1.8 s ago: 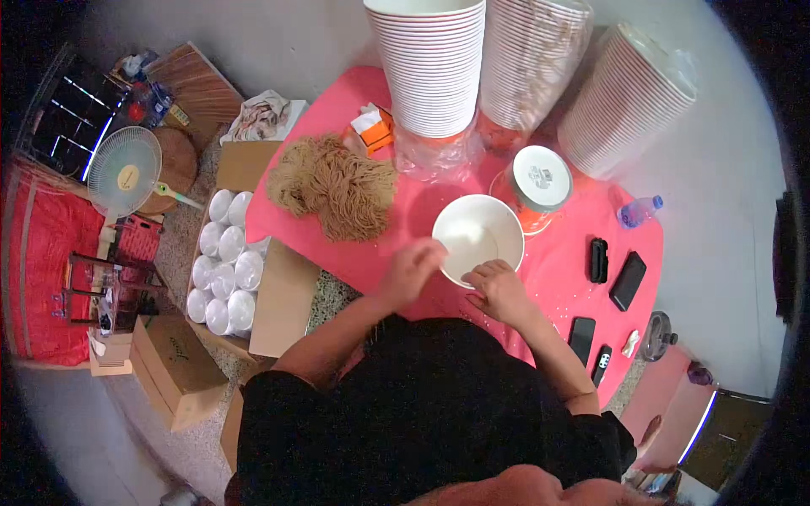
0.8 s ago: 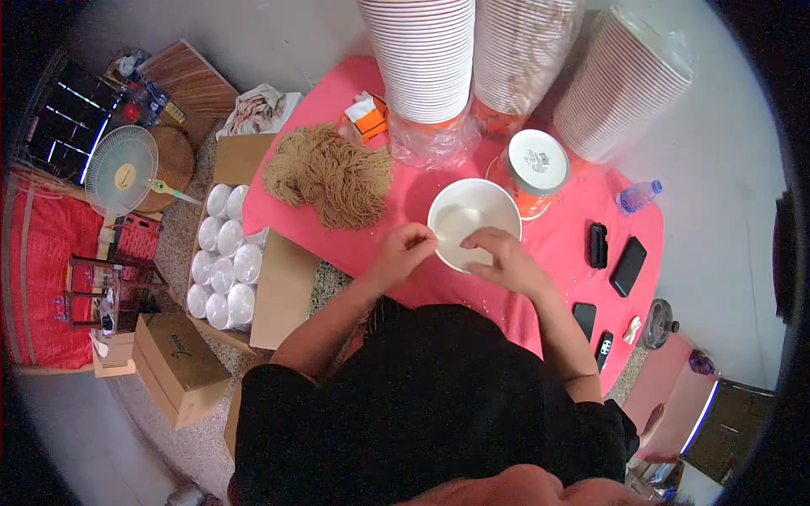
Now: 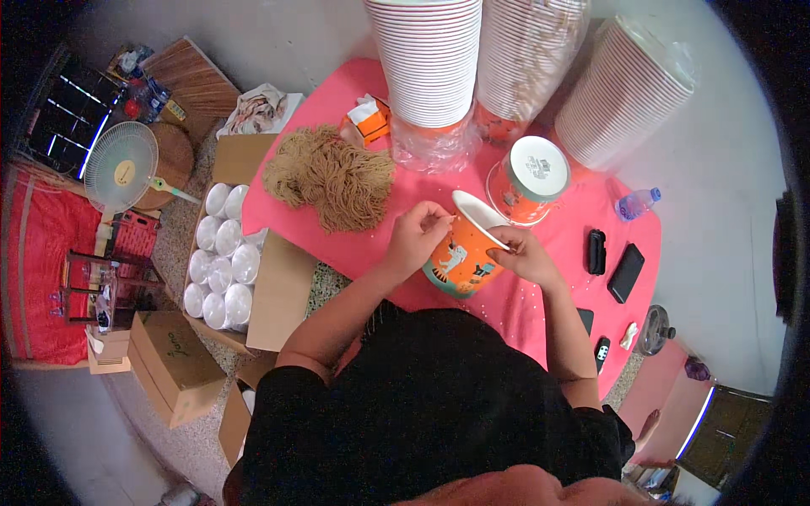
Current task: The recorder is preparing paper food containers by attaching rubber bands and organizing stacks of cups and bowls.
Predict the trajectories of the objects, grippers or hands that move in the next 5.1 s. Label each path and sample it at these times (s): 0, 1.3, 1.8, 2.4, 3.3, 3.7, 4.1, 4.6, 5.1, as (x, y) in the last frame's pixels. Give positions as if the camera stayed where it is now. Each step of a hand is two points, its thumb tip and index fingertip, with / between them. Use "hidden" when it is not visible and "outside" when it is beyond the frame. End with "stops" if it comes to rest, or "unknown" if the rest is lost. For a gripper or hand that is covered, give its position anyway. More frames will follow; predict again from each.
orange printed paper bucket: (468, 250) (469, 251) (468, 251) (468, 252) (484, 242) (481, 239) (478, 242) stops
piece of tan twine: (452, 218) (452, 228) (452, 229) (450, 230) (446, 256) (478, 239) (481, 236) (434, 233) (451, 236)
left hand: (447, 220)/(446, 219) (448, 231)/(445, 228) (447, 231)/(444, 228) (445, 231)/(440, 228) (441, 262)/(444, 253) (430, 254)/(434, 241) (419, 232)/(429, 232) (415, 218)/(414, 217) (444, 237)/(444, 235)
right hand: (492, 255)/(481, 241) (490, 263)/(480, 249) (490, 264)/(479, 248) (489, 266)/(477, 251) (451, 263)/(451, 258) (572, 229)/(579, 228) (586, 239)/(584, 229) (476, 255)/(478, 254) (469, 236)/(467, 233)

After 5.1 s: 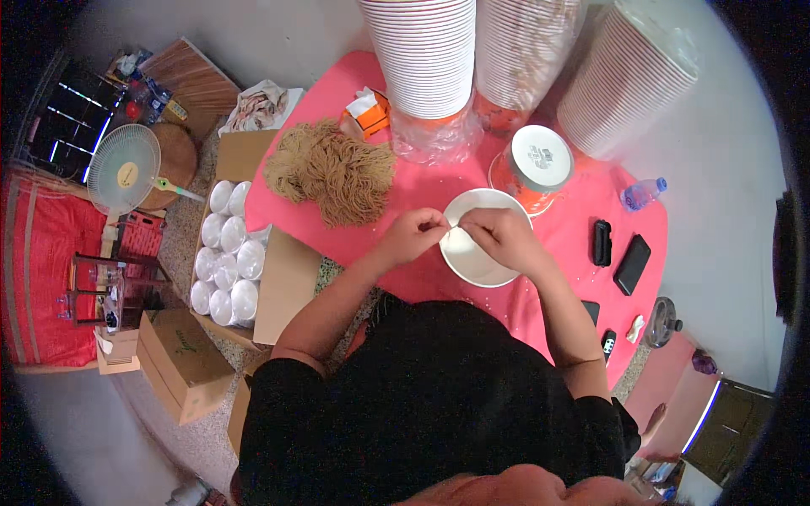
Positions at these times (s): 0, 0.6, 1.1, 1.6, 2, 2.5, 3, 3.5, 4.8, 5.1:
piece of tan twine: (453, 229) (448, 239) (448, 238) (451, 239) (435, 232) (442, 239) (438, 236) (439, 235) (444, 230) (457, 234)
left hand: (446, 230)/(446, 227) (438, 220)/(442, 221) (437, 221)/(441, 223) (431, 238)/(430, 236) (432, 237)/(434, 236) (436, 235)/(435, 235) (431, 227)/(433, 225) (428, 227)/(433, 225) (432, 226)/(428, 221) (450, 238)/(450, 228)
right hand: (470, 229)/(469, 226) (462, 250)/(468, 239) (459, 248)/(466, 245) (478, 243)/(474, 238) (444, 235)/(446, 232) (442, 230)/(441, 235) (437, 235)/(439, 233) (442, 233)/(443, 230) (462, 231)/(463, 230) (460, 230)/(462, 228)

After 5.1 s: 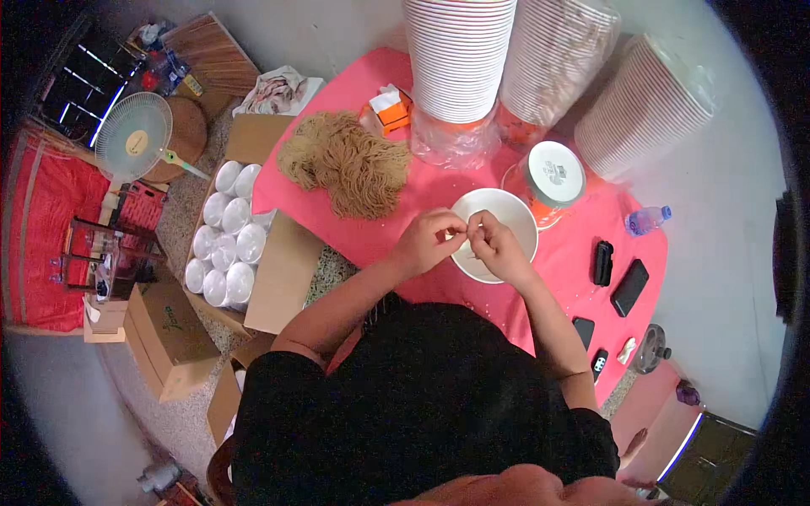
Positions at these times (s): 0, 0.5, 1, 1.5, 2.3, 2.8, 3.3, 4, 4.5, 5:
orange printed paper bucket: (491, 235) (491, 235) (491, 235) (504, 245) (489, 218) (484, 214) (484, 214) (510, 207) stops
piece of tan twine: (467, 238) (465, 238) (473, 243) (482, 234) (510, 267) (506, 180) (465, 201) (512, 200) (516, 208) (519, 209)
left hand: (460, 241)/(461, 231) (457, 221)/(457, 218) (456, 215)/(449, 215) (468, 221)/(467, 215) (469, 181)/(470, 175) (466, 252)/(464, 267) (463, 244)/(466, 240) (444, 243)/(457, 231) stops
right hand: (471, 234)/(472, 232) (470, 230)/(470, 227) (465, 207)/(459, 213) (482, 193)/(474, 199) (524, 209)/(513, 211) (533, 191)/(530, 189) (492, 243)/(492, 243) (513, 250)/(516, 241) (515, 254)/(516, 247) (507, 256)/(511, 250)

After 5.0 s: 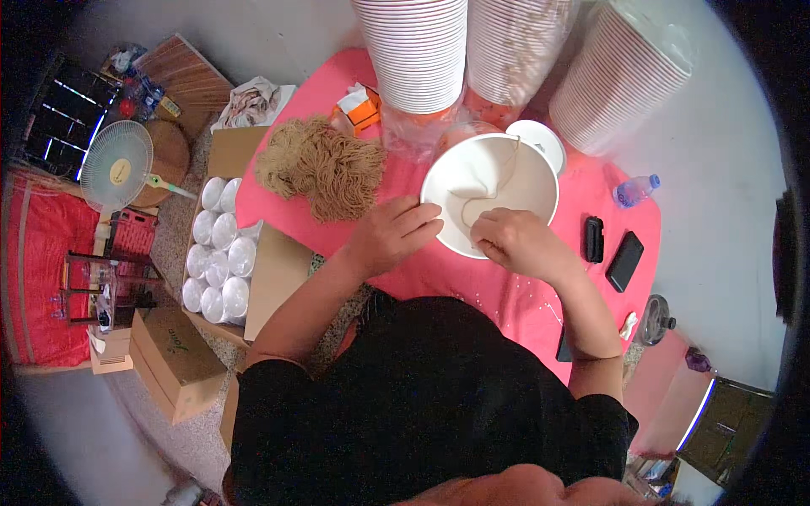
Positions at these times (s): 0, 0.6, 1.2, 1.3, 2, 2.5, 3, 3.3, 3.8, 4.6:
orange printed paper bucket: (489, 194) (473, 198) (463, 198) (469, 198) (470, 203) (468, 204) (467, 212) (468, 211) (466, 214) (462, 214)
piece of tan twine: (494, 194) (471, 191) (438, 233) (428, 226) (415, 216) (435, 196) (456, 217) (457, 218) (450, 217) (438, 229)
left hand: (423, 239)/(438, 223) (433, 211)/(433, 202) (424, 230)/(426, 225) (404, 216)/(405, 218) (385, 189)/(384, 194) (431, 196)/(431, 194) (443, 198)/(452, 204) (439, 210)/(444, 210) (440, 222)/(443, 221) (431, 224)/(434, 224)
right hand: (486, 243)/(491, 237) (461, 246)/(462, 239) (447, 233)/(445, 227) (456, 234)/(451, 227) (470, 253)/(474, 245) (440, 219)/(443, 201) (459, 185)/(449, 188) (465, 186)/(454, 188) (461, 185)/(462, 176) (459, 226)/(458, 220)

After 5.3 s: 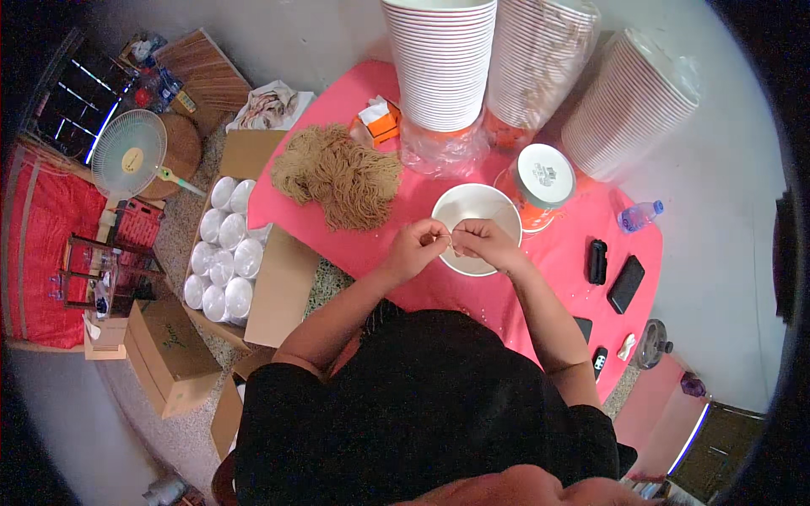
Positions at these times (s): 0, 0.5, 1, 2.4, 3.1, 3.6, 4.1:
orange printed paper bucket: (476, 230) (476, 230) (476, 230) (476, 230) (491, 229) (491, 240) (561, 165)
piece of tan twine: (452, 243) (446, 242) (449, 240) (459, 234) (498, 225) hidden hidden
left hand: (447, 241)/(447, 240) (441, 234)/(440, 235) (443, 236)/(443, 236) (443, 243)/(442, 240) (449, 248)/(452, 235) (442, 223)/(444, 212) (439, 254)/(442, 250)
right hand: (455, 236)/(455, 244) (450, 244)/(452, 251) (453, 241)/(453, 238) (478, 241)/(477, 232) (539, 229)/(544, 224) (529, 278)/(544, 254) (610, 147)/(609, 175)

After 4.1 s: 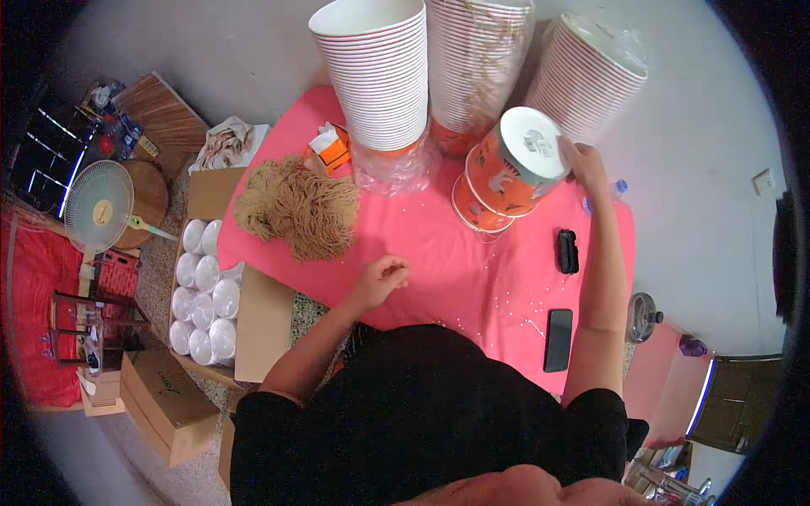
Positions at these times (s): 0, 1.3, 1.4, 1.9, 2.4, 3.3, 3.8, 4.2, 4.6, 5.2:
orange printed paper bucket: (515, 163) (494, 189) stops
orange printed paper bucket: hidden (369, 29) (372, 29) (362, 21) (470, 165) (437, 242) (426, 270) (431, 272) (445, 261) (441, 258)
piece of tan twine: hidden hidden hidden hidden hidden (420, 261) (402, 274) (411, 273) (412, 253) (424, 256)
left hand: (406, 271)/(408, 267) (389, 262)/(390, 258) (371, 267)/(370, 262) (341, 224)/(339, 218) (338, 221)/(337, 220) (411, 255)/(412, 252) (386, 225)/(387, 215) (408, 236)/(412, 232) (390, 236)/(396, 231) (422, 246)/(418, 232)
right hand: (562, 137)/(566, 164) (384, 34)/(394, 31) (389, 33)/(400, 30) (385, 4)/outside (546, 169)/(551, 152) (466, 251)/(468, 245) (476, 259)/(474, 252) (469, 263)/(465, 256) (458, 252)/(456, 250) (445, 251)/(444, 248)

